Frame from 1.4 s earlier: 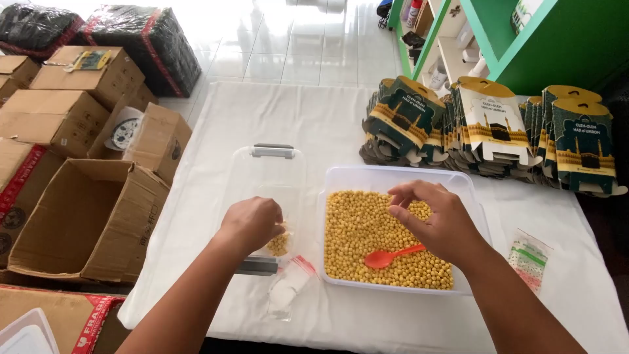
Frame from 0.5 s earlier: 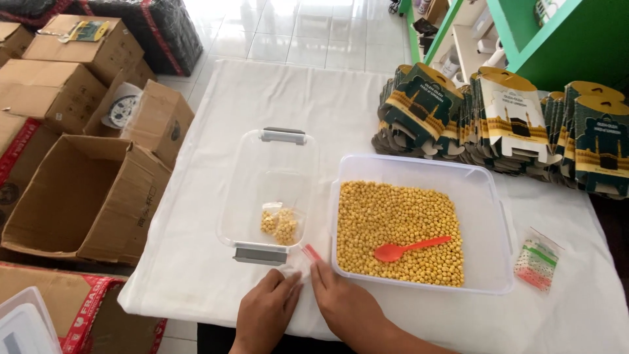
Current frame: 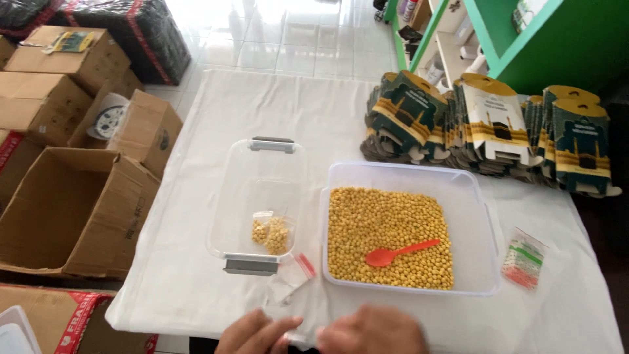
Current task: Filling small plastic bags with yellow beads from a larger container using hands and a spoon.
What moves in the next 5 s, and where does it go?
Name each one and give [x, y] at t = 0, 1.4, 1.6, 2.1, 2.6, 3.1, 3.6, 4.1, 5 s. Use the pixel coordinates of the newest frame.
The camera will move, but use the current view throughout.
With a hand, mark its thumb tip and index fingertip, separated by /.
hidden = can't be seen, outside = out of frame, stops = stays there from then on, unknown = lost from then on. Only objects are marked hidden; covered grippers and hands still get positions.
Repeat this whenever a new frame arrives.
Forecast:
small clear zip bag: [303, 336] [386, 196] stops
left hand: [282, 329]/[291, 319] [388, 192]/[389, 184] [382, 195]/[385, 178] [379, 195]/[375, 190] [373, 190]/[371, 194] [394, 214]/[397, 171] [388, 203]/[391, 181] [389, 210]/[395, 183] [394, 204]/[387, 180]
right hand: [323, 340]/[335, 342] [387, 202]/[396, 174] [388, 203]/[397, 181] [392, 197]/[395, 201] [380, 210]/[378, 191] [391, 200]/[385, 195] [387, 200]/[385, 189] [389, 204]/[383, 192] [415, 247]/[419, 254]

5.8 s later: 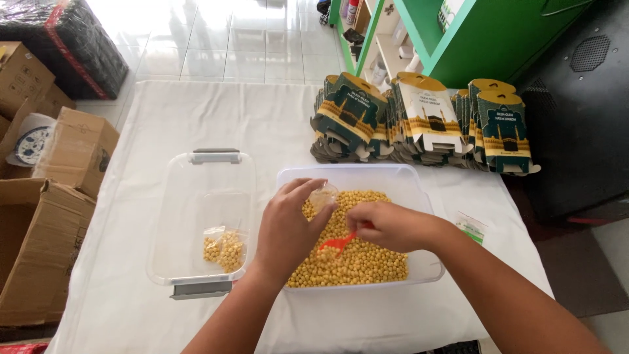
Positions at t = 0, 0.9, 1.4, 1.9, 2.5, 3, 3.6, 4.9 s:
red plastic spoon: [344, 241] [363, 187] [346, 217] [352, 239] [375, 199] [369, 196] [370, 194] [375, 218]
small clear zip bag: [321, 200] [325, 212] [329, 205] [327, 205] [330, 216] stops
left hand: [333, 205]/[326, 181] [340, 219]/[332, 196] [341, 213]/[330, 192] [336, 214]/[329, 191] [342, 223]/[333, 202] stops
right hand: [358, 231]/[354, 235] [380, 182]/[381, 176] [362, 212]/[355, 213] [364, 229]/[361, 232] [394, 192]/[391, 192] [387, 187]/[388, 192] [388, 186]/[391, 192] [390, 207]/[385, 210]

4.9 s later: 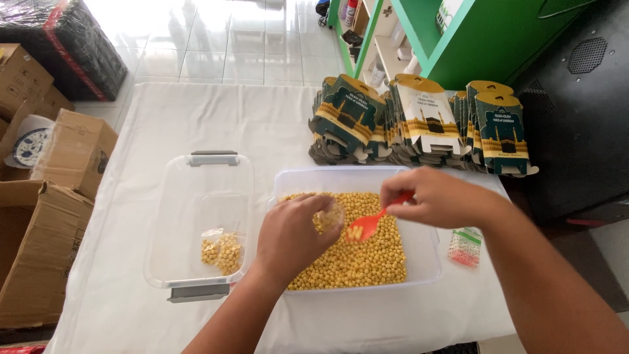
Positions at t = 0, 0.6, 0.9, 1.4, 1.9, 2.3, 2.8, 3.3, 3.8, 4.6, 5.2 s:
red plastic spoon: [374, 220] [368, 194] [347, 262] [341, 259] stops
small clear zip bag: [329, 218] [330, 210] [332, 213] [336, 213] [337, 211] [333, 211] [334, 214] [336, 217] [337, 222] [330, 201] [207, 251]
left hand: [341, 226]/[330, 203] [342, 219]/[327, 202] [346, 215]/[326, 207] [333, 199]/[331, 202] [336, 202]/[331, 202] [328, 197]/[325, 198] [328, 198]/[326, 203] [334, 204]/[334, 205] [334, 208]/[335, 213] [326, 203]/[321, 189] [204, 237]/[204, 238]
right hand: [388, 209]/[383, 212] [389, 190]/[390, 193] [365, 255]/[364, 252] [331, 226]/[337, 230] [342, 200]/[342, 202] [346, 198]/[345, 201] [345, 204]/[347, 203] [341, 208]/[341, 207] [338, 209]/[341, 212] [344, 197]/[344, 180] [332, 213]/[334, 202]

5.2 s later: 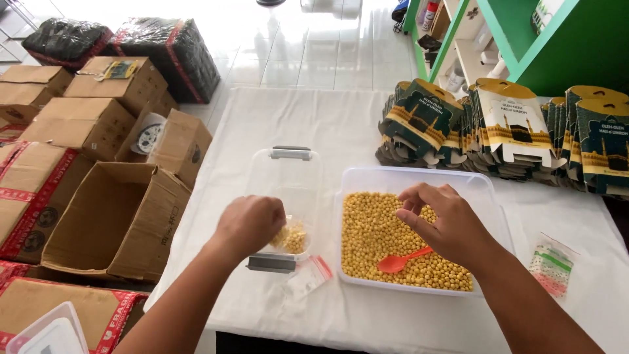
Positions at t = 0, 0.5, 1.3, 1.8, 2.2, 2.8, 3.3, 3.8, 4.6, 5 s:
small clear zip bag: hidden hidden [304, 277] [360, 247] [408, 200] [408, 203] [411, 203] [410, 204] [406, 200] [405, 201]
left hand: [279, 221]/[278, 222] [272, 219]/[273, 221] [307, 291]/[305, 288] [351, 248]/[350, 250] [398, 195]/[398, 187] [419, 203]/[415, 199] [410, 197]/[408, 202] [408, 192]/[400, 204] [418, 212]/[417, 182] [416, 208]/[414, 183]
right hand: [399, 212]/[401, 202] [399, 212]/[401, 209] [400, 218]/[403, 217] [402, 222]/[399, 212] [415, 201]/[416, 199] [409, 200]/[415, 208] [413, 198]/[418, 209] [415, 198]/[408, 203] [412, 197]/[414, 200] [410, 198]/[407, 197]

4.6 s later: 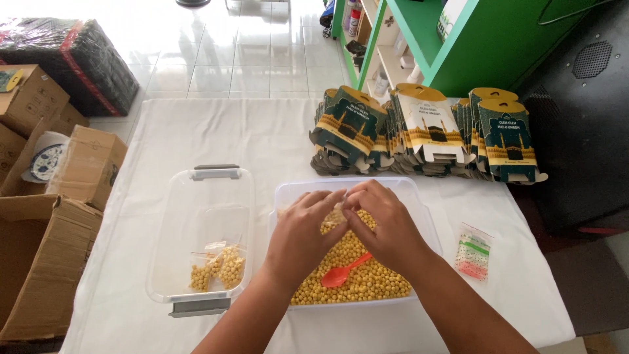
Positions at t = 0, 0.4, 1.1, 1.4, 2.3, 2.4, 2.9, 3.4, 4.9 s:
red plastic spoon: [344, 271] [344, 271] [344, 271] [344, 271] [332, 241] [331, 245] [347, 254] [379, 201] [358, 241]
small clear zip bag: [337, 213] [336, 215] [329, 221] [330, 224] [331, 209] [330, 209] [330, 210] [336, 217] [332, 213]
left hand: [350, 224]/[346, 194] [347, 221]/[343, 195] [342, 224]/[342, 197] [350, 232]/[346, 204] [350, 215]/[335, 197] [350, 215]/[334, 198] [347, 216]/[334, 197] [347, 227]/[338, 205] [343, 223]/[333, 200]
right hand: [342, 211]/[345, 213] [339, 213]/[338, 211] [335, 218]/[341, 216] [334, 219]/[344, 219] [350, 244]/[348, 242] [346, 238]/[345, 241] [358, 249]/[355, 248] [401, 194]/[395, 193] [365, 239]/[366, 234]

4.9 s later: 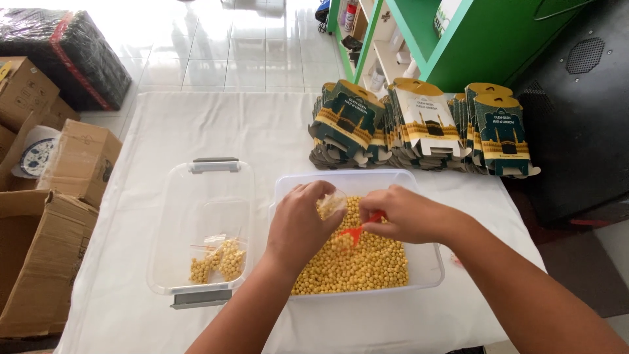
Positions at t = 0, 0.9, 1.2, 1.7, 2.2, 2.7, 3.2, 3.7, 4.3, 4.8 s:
red plastic spoon: [357, 232] [367, 193] [368, 185] [352, 234] [358, 243] [374, 189] [362, 185] [346, 250] stops
small clear zip bag: [331, 205] [333, 210] [333, 209] [337, 204] [334, 204] [331, 207] [333, 207] [337, 201] [345, 197] [343, 207]
left hand: [342, 214]/[332, 192] [345, 220]/[335, 197] [347, 215]/[335, 195] [353, 211]/[336, 195] [347, 211]/[335, 194] [346, 217]/[334, 197] [350, 212]/[334, 194] [351, 200]/[327, 197] [338, 190]/[336, 191] [340, 196]/[338, 200]
right hand: [364, 230]/[365, 225] [377, 184]/[384, 185] [379, 179]/[387, 181] [361, 219]/[362, 226] [370, 233]/[366, 237] [391, 181]/[391, 186] [377, 181]/[387, 187] [356, 255]/[348, 230] [341, 199]/[350, 204] [348, 196]/[351, 207]

